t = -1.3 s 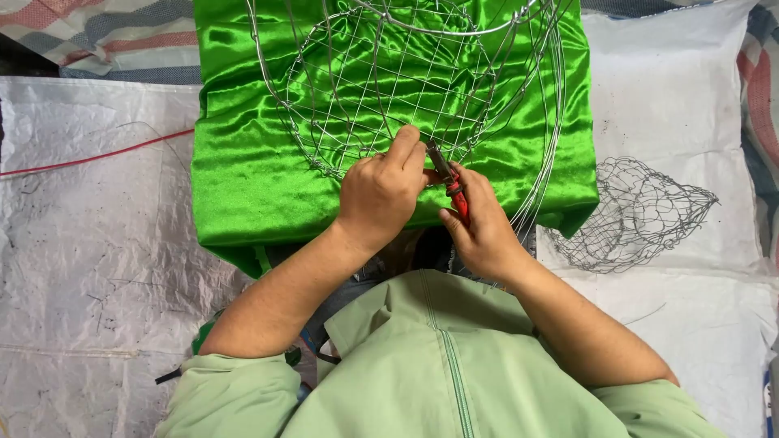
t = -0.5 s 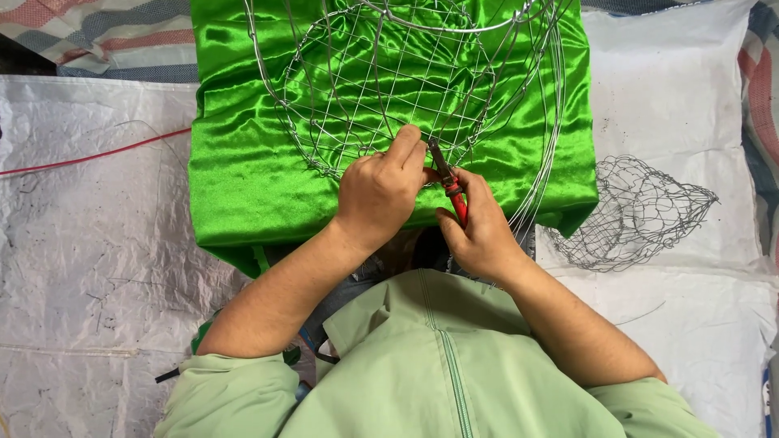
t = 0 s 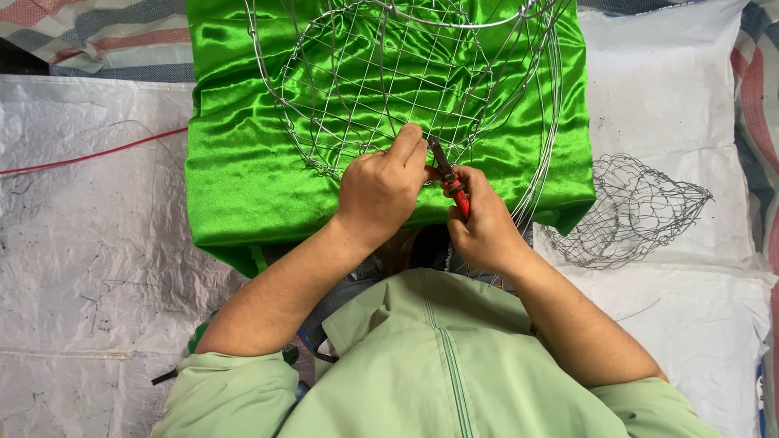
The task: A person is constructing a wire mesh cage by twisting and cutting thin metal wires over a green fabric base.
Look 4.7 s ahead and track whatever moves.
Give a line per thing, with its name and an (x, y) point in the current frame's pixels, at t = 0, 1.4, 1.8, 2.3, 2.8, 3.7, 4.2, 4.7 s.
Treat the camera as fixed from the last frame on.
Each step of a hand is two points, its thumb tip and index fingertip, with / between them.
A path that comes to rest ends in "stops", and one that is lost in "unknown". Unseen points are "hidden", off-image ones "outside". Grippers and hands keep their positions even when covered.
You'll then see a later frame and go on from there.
large silver wire cage frame: (397, 71) (394, 67) (400, 55) (411, 57) (401, 60) stops
red-handled pliers: (450, 180) (456, 186) (454, 180) (447, 179) (435, 181) (431, 180) stops
left hand: (419, 157)/(418, 139) (444, 155)/(428, 126) (455, 105)/(432, 83) (451, 100)/(431, 128) (445, 103)/(427, 133) (435, 106)/(421, 132) (437, 107)/(418, 142) (436, 106)/(413, 148)
right hand: (454, 216)/(450, 173) (458, 221)/(449, 175) (461, 206)/(460, 156) (445, 202)/(449, 155) (430, 202)/(434, 160) (420, 198)/(425, 155) (421, 200)/(425, 160) (429, 203)/(422, 176)

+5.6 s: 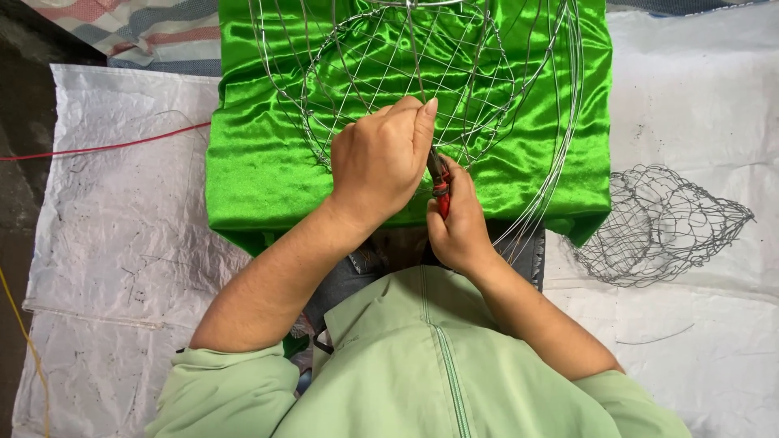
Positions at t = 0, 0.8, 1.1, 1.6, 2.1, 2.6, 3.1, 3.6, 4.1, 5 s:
large silver wire cage frame: (409, 63) (405, 63) (416, 61) (409, 58) (407, 61) (428, 56) (442, 61) (438, 62) (450, 72) (429, 84)
red-handled pliers: (441, 183) (514, 223) (501, 135) (482, 136) (499, 139) (538, 106) (544, 82) (569, 12) (573, 16) (569, 39)
left hand: (432, 100)/(418, 141) (442, 104)/(429, 128) (452, 92)/(440, 124) (449, 87)/(449, 135) (456, 86)/(446, 78) outside outside outside outside (546, 20)/(660, 14)
right hand: (433, 206)/(439, 163) (485, 243)/(481, 227) (442, 154)/(469, 127) (442, 151)/(470, 130) (460, 155)/(475, 137) (536, 140)/(538, 91) (577, 94)/(572, 46) (618, 17)/outside (606, 35)/outside (642, 15)/outside

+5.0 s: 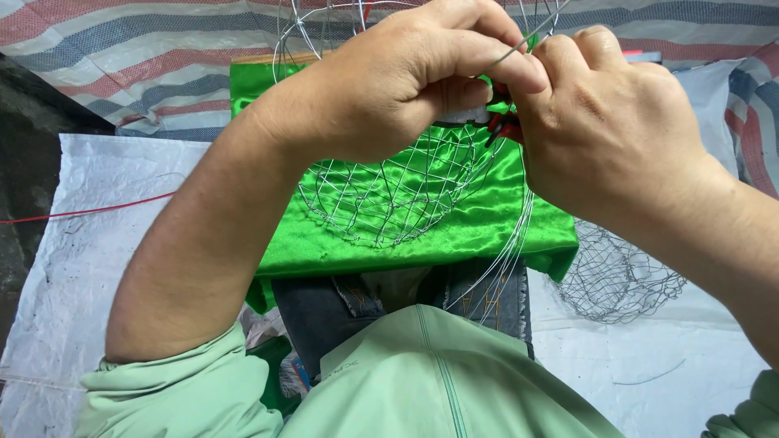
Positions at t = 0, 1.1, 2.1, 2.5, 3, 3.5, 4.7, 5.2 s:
large silver wire cage frame: (402, 140) (350, 115) (355, 111) (353, 120) (369, 117) (377, 119) stops
red-handled pliers: (499, 109) (427, 80) (379, 6) (392, 4) outside outside outside (477, 39)
left hand: (474, 95)/(537, 90) (399, 188)/(362, 138) (440, 183)/(427, 125) (325, 57)/(294, 69) (350, 39)/(341, 48) outside unknown
right hand: (543, 94)/(540, 75) (432, 101)/(434, 58) (393, 31)/(397, 2) (389, 12)/outside (395, 25)/outside (427, 18)/(410, 1) outside outside

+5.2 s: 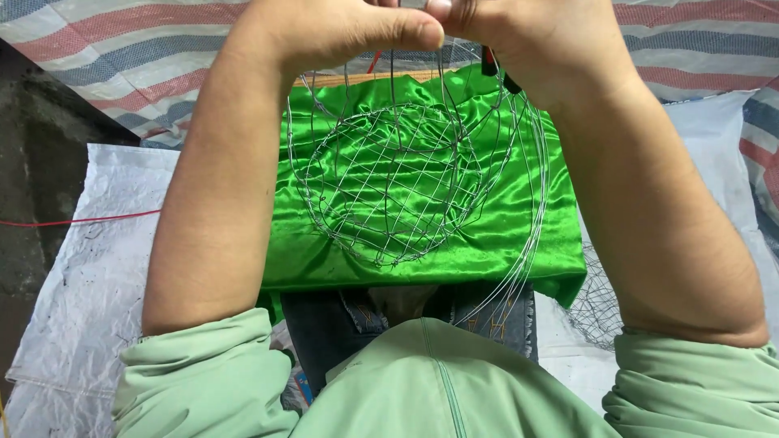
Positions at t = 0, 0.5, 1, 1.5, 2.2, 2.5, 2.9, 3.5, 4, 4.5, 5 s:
large silver wire cage frame: (399, 134) (392, 130) (386, 127) (385, 128) (384, 128) (389, 132) (399, 133) (405, 139) (404, 145) (403, 157) (400, 151)
red-handled pliers: (497, 66) (525, 127) (545, 170) (510, 176) (488, 192) stops
left hand: (449, 39)/(437, 12) (454, 176)/(421, 144) (409, 162)/(402, 132) (419, 165)/(406, 152) (402, 162)/(393, 130) (398, 162)/(384, 122) (405, 159)/(392, 123) (409, 159)/(410, 128) (421, 183)/(415, 136) (404, 228)/(369, 205) (395, 224)/(394, 206)

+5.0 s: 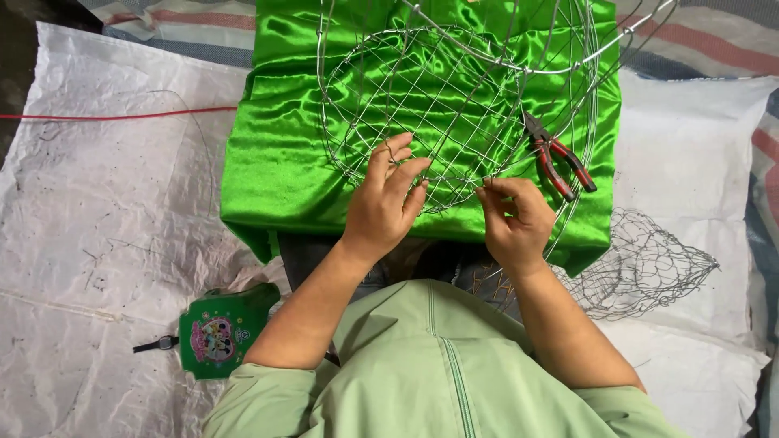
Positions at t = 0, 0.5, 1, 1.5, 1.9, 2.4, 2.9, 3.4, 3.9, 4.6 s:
large silver wire cage frame: (444, 91) (466, 67) (463, 68) (448, 68) (464, 66) (464, 59) (464, 61) (460, 66) (455, 86) (451, 102)
left hand: (425, 179)/(429, 159) (494, 107)/outside (494, 78)/outside (483, 123)/(459, 79) (485, 104)/(472, 85) (475, 84)/(460, 39) (485, 46)/(468, 48) (480, 52)/(466, 65) (488, 93)/(454, 33) (422, 185)/(330, 113)
right hand: (482, 186)/(490, 181) (559, 106)/(580, 75) (523, 31)/(517, 22) (528, 59)/(525, 29) (510, 50)/(500, 39) (504, 61)/(487, 43) (528, 35)/(537, 2) outside/(546, 18) outside (538, 151)/(582, 100)

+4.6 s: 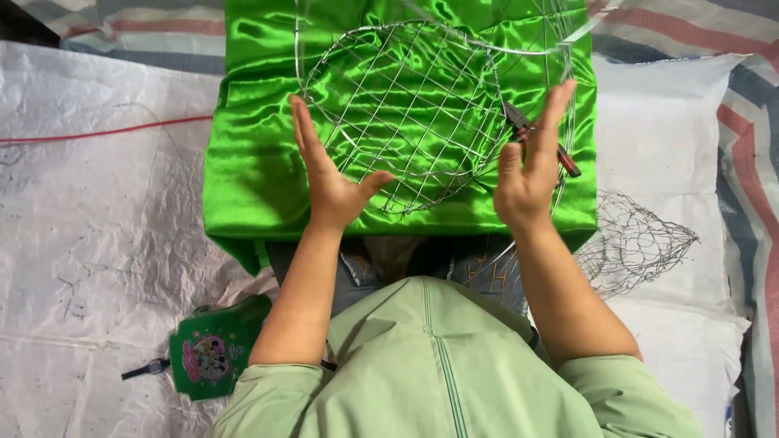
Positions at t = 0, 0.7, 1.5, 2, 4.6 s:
large silver wire cage frame: (428, 91) (429, 81) (412, 82) (414, 85) (395, 110)
left hand: (402, 177)/(302, 106) (294, 79)/(290, 50) (269, 111)/(258, 82) (339, 137)/(302, 125) (381, 222)/(417, 210)
right hand: (516, 139)/(558, 87) (558, 49)/(574, 19) (533, 69)/(547, 24) (478, 185)/(494, 123) unknown

